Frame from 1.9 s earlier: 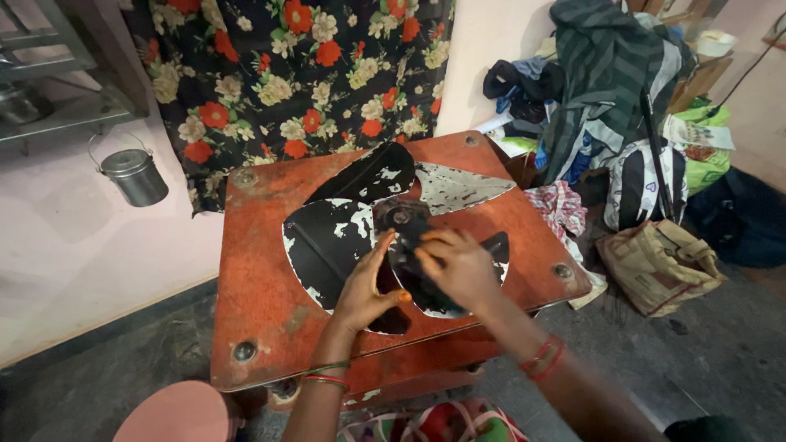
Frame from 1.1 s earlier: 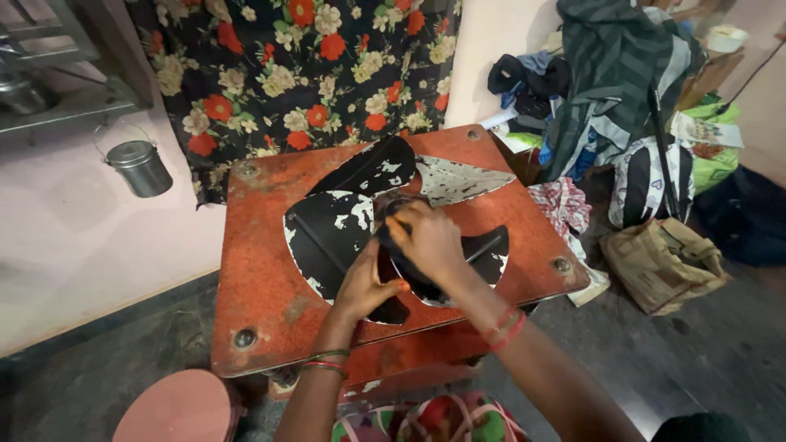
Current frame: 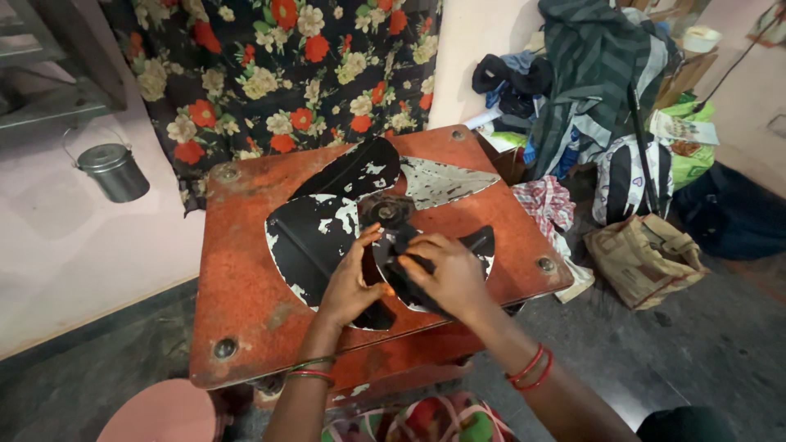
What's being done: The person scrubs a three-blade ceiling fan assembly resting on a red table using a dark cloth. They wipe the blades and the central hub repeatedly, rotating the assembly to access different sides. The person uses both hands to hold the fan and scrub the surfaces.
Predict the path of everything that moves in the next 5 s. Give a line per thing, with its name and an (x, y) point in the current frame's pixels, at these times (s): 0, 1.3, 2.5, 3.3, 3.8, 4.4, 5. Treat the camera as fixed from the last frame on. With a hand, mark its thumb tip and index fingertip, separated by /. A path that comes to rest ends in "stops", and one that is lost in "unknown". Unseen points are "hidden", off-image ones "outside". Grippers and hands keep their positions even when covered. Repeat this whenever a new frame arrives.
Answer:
dark cleaning cloth: (409, 253) (327, 260) (310, 243) (317, 238) (297, 209) (309, 276) (279, 236)
left hand: (395, 289)/(383, 235) (375, 289)/(318, 233) (350, 245)/(343, 233) (357, 245)/(350, 230) (338, 208)/(328, 197) (353, 286)/(342, 269) (320, 238)/(307, 230)
right hand: (403, 260)/(411, 250) (324, 246)/(312, 221) (401, 310)/(382, 282) stops

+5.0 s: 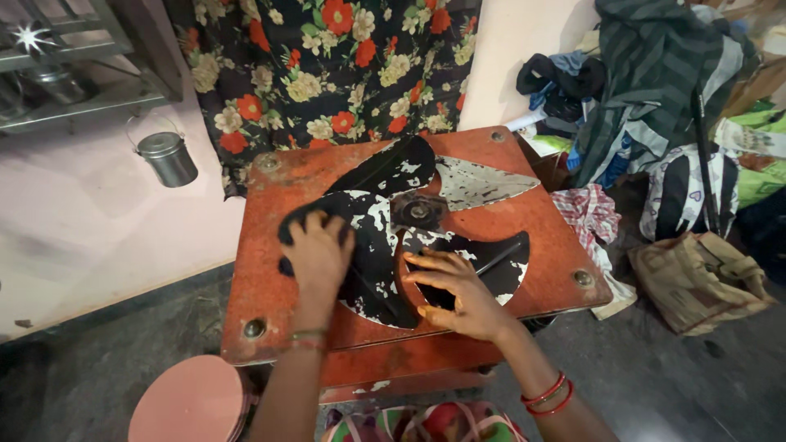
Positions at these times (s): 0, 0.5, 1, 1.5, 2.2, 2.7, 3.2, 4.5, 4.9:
dark cleaning cloth: (312, 228) (339, 274) (306, 246) (352, 290) (329, 263) (324, 266) (359, 210) (337, 204) (337, 250)
left hand: (350, 234)/(339, 225) (386, 286)/(369, 266) (351, 249)/(333, 232) (397, 307)/(382, 278) (371, 276)/(355, 254) (368, 272)/(351, 254) (393, 221)/(385, 201) (374, 215)/(362, 199) (381, 270)/(369, 246)

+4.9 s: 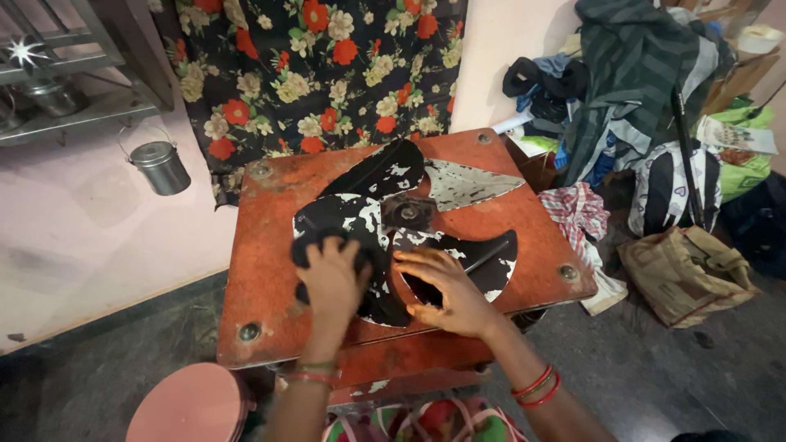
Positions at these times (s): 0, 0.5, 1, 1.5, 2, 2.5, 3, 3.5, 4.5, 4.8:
black fan blade assembly with chipped paint: (409, 214) (398, 208) (399, 210) (392, 209) (405, 214) (404, 212) (402, 210) stops
dark cleaning cloth: (324, 250) (330, 242) (482, 195) (446, 198) (437, 226) (457, 230) (423, 230) (439, 238) (467, 240) (471, 229)
left hand: (368, 268)/(356, 245) (326, 230)/(311, 219) (462, 240)/(420, 194) (389, 258)/(361, 232) (355, 247)/(352, 219) (426, 263)/(413, 230) (419, 269)/(414, 238) (405, 253)/(397, 219) (416, 255)/(404, 228) (423, 246)/(404, 221)
right hand: (413, 312)/(398, 266) (362, 300)/(363, 255) (484, 208)/(492, 181) (459, 222)/(446, 185) (440, 234)/(444, 215) (465, 249)/(452, 240) (428, 240)/(418, 221) (433, 256)/(429, 241) (475, 275)/(462, 253) (457, 257)/(451, 244)

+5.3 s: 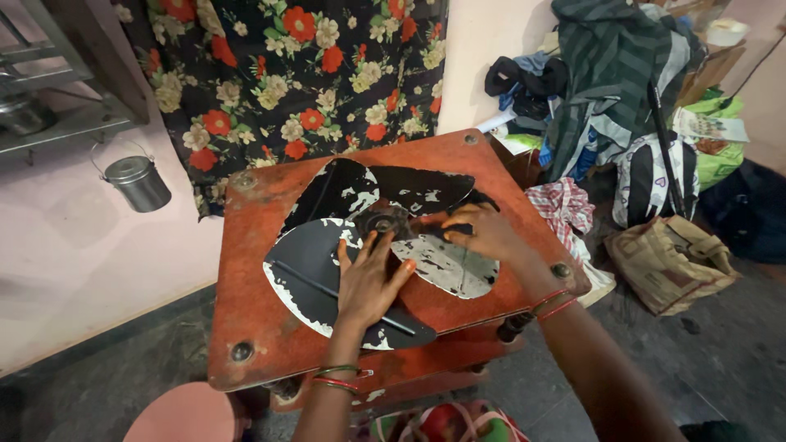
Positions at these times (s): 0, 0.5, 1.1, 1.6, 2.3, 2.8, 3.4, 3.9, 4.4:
black fan blade assembly with chipped paint: (383, 225) (384, 220) (382, 218) (379, 219) (383, 219) (391, 210) (385, 208) stops
dark cleaning cloth: (467, 217) (443, 247) (415, 246) (436, 265) (439, 260) (467, 250) (459, 247) (508, 219) (523, 221)
left hand: (413, 261)/(385, 232) (394, 260)/(386, 230) (390, 232)/(371, 229) (386, 236)/(373, 228) (386, 226)/(382, 221) (392, 227)/(380, 216) (392, 229)/(378, 218) (388, 229)/(380, 220) (385, 227)/(380, 218)
right hand: (446, 241)/(444, 229) (433, 273)/(428, 260) (403, 248)/(400, 241) (444, 302)/(437, 291) (438, 295)/(433, 282) (462, 288)/(460, 275) (449, 283)/(447, 271) (473, 245)/(472, 235) (480, 236)/(481, 231)

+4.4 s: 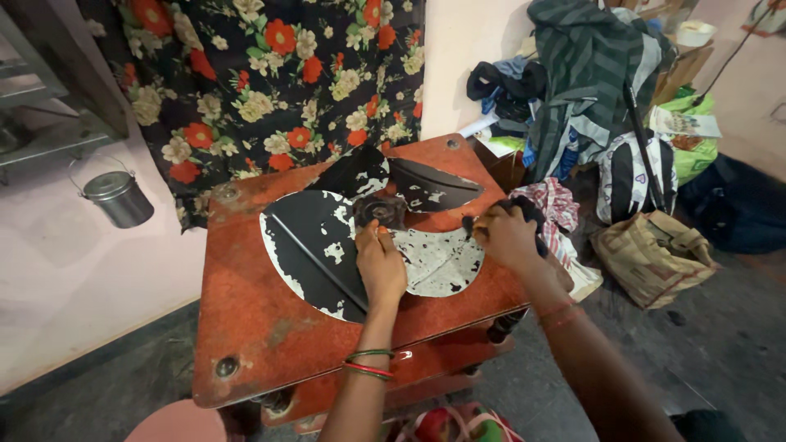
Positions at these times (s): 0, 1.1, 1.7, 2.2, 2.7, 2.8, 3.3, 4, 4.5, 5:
dark cleaning cloth: (516, 220) (445, 260) (475, 235) (409, 251) (471, 237) (413, 250) (423, 260) (462, 228) (380, 222) (407, 253)
left hand: (382, 229)/(376, 221) (382, 231)/(377, 221) (380, 230)/(370, 222) (376, 232)/(370, 225) (374, 229)/(367, 222) (374, 229)/(371, 223) (356, 235)/(366, 223) (370, 231)/(365, 224) (365, 231)/(366, 225) (358, 235)/(367, 226)
right hand: (474, 236)/(475, 232) (444, 298)/(443, 290) (443, 255)/(442, 244) (391, 240)/(388, 231) (420, 244)/(419, 235) (397, 240)/(397, 234) (419, 295)/(415, 287) (437, 241)/(436, 233) (378, 230)/(373, 217) (394, 256)/(389, 244)

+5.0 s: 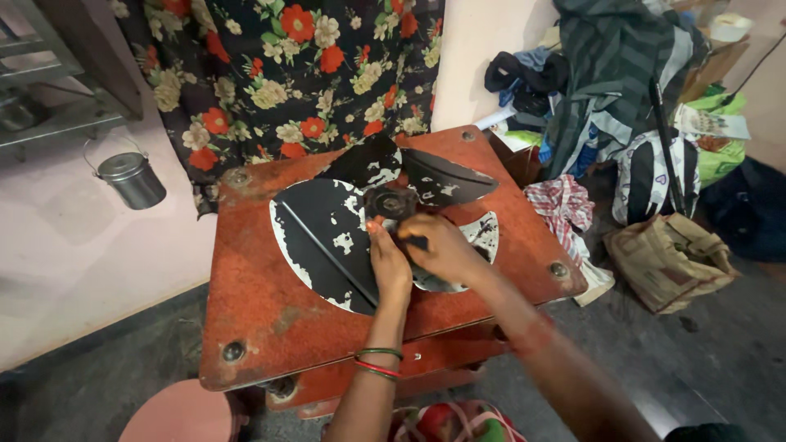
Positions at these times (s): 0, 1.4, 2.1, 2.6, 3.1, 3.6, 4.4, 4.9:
dark cleaning cloth: (421, 246) (495, 211) (497, 209) (419, 241) (430, 247) (437, 240) (468, 232) (512, 225)
left hand: (372, 225)/(380, 217) (392, 228)/(385, 216) (392, 224)/(385, 216) (374, 224)/(380, 215) (367, 228)/(383, 216) (378, 226)/(383, 218) (391, 233)/(383, 219) (393, 235)/(384, 218)
right hand: (408, 248)/(403, 235) (470, 237)/(469, 228) (468, 230)/(467, 223) (405, 249)/(399, 237) (418, 269)/(414, 258) (429, 274)/(426, 261) (452, 268)/(452, 256) (478, 250)/(475, 245)

